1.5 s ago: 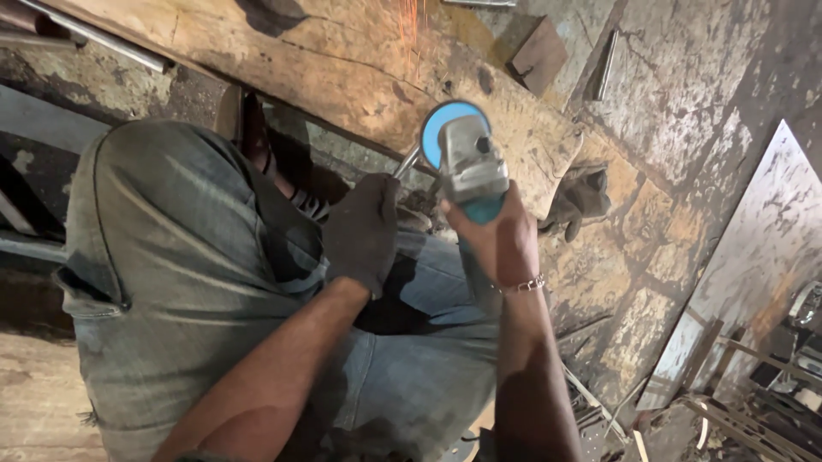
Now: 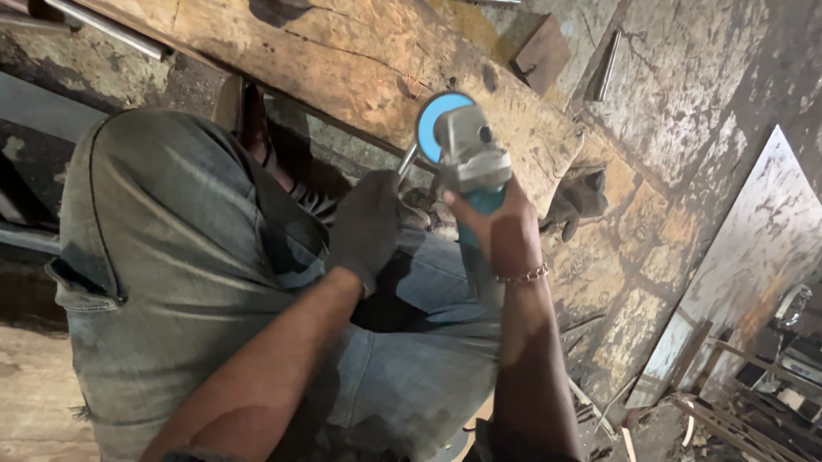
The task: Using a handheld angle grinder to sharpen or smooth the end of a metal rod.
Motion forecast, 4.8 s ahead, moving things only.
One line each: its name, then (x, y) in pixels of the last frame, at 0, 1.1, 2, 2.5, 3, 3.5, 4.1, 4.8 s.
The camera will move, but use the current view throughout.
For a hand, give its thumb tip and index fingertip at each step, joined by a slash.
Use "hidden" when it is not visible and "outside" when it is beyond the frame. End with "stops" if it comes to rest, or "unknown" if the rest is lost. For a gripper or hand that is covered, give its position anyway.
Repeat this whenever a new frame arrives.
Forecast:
teal angle grinder with blue disc: (474, 169) (456, 189) (461, 184) (459, 175) (469, 165) (483, 176) (479, 161) (457, 184)
left hand: (391, 178)/(399, 187) (386, 179)/(390, 196) (387, 180)/(390, 181) (388, 177)/(385, 186) (386, 177)/(384, 187) (383, 177)/(392, 194) (378, 175)/(383, 196) (384, 177)/(380, 183)
right hand: (446, 198)/(486, 171) (428, 221)/(471, 193) (433, 216)/(478, 184) (430, 203)/(476, 176) (435, 192)/(483, 170) (450, 199)/(492, 176) (446, 184)/(490, 159) (428, 215)/(474, 183)

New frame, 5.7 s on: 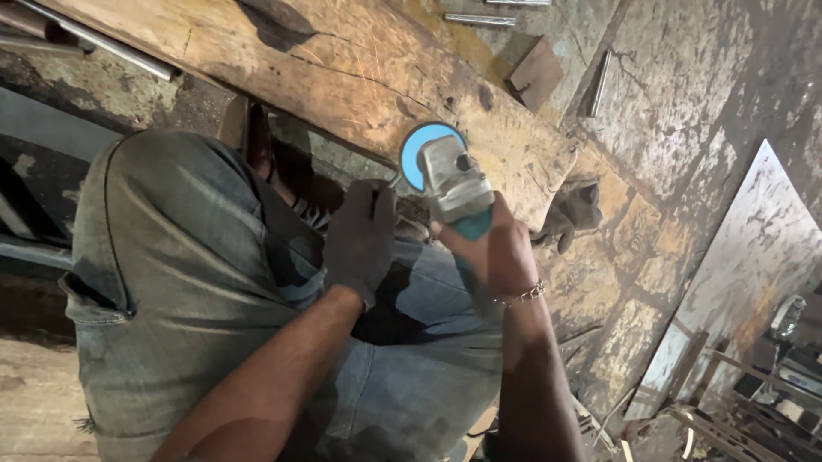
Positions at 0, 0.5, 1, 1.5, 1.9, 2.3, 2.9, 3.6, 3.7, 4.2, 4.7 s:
teal angle grinder with blue disc: (461, 198) (496, 185) (466, 190) (463, 189) (510, 180) (482, 187) (470, 178) (474, 179) (459, 193) stops
shiny metal rod: (396, 180) (415, 160) (405, 174) (402, 178) (419, 160) (415, 167) (413, 170) (406, 163) (397, 171) (388, 173) (387, 172)
left hand: (389, 191)/(382, 191) (389, 192)/(383, 184) (393, 193)/(387, 184) (394, 192)/(389, 187) (392, 192)/(387, 187) (394, 191)/(388, 186) (398, 193)/(389, 186) (382, 185)/(385, 196) (382, 183)/(385, 197) (373, 178)/(380, 198) (368, 177)/(376, 207)
right hand: (435, 230)/(479, 199) (466, 206)/(505, 199) (437, 217)/(482, 189) (434, 217)/(473, 191) (483, 195)/(514, 189) (453, 210)/(495, 188) (438, 204)/(485, 180) (443, 203)/(489, 182) (429, 219)/(475, 191) (420, 224)/(464, 196) (423, 222)/(467, 192)

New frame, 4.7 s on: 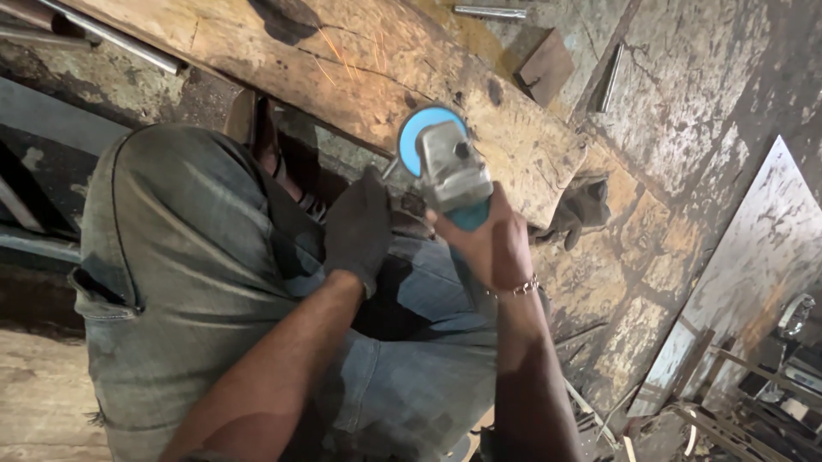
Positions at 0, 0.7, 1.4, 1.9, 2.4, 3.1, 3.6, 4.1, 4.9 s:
teal angle grinder with blue disc: (459, 187) (464, 178) (466, 170) (467, 162) (462, 166) (482, 168) (450, 181) (455, 172) (483, 154)
shiny metal rod: (392, 166) (401, 156) (398, 152) (400, 149) (399, 153) (400, 141) (382, 157) (393, 157) (413, 142)
left hand: (373, 170)/(381, 200) (374, 172)/(372, 193) (371, 167)/(375, 187) (368, 169)/(373, 190) (371, 171)/(367, 192) (362, 165)/(372, 193) (363, 158)/(374, 189) (374, 166)/(366, 186) (376, 166)/(365, 188)
right hand: (428, 216)/(473, 186) (433, 204)/(485, 184) (429, 197)/(480, 172) (431, 187)/(481, 169) (429, 191)/(479, 168) (449, 190)/(493, 165) (420, 210)/(463, 177) (423, 200)/(470, 169) (450, 181)/(494, 162)

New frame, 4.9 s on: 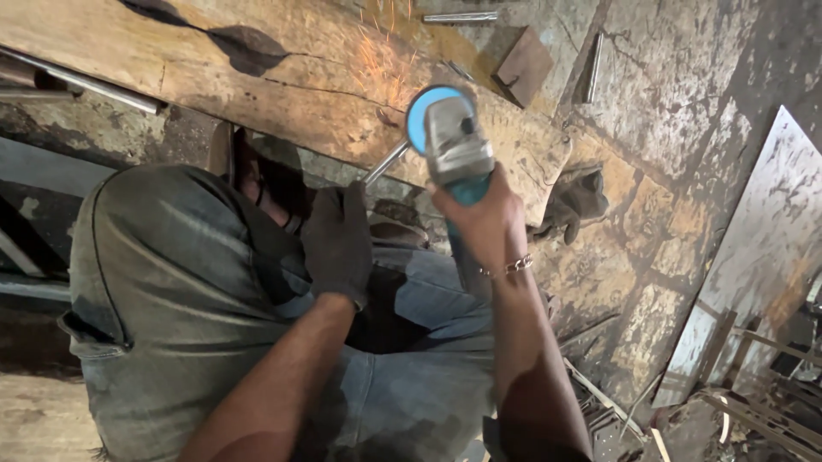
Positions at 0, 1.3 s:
teal angle grinder with blue disc: (461, 162) (523, 282)
shiny metal rod: (390, 158) (456, 178)
left hand: (355, 184)/(349, 207) (425, 233)/(439, 236)
right hand: (429, 192)/(475, 168) (545, 309)/(489, 275)

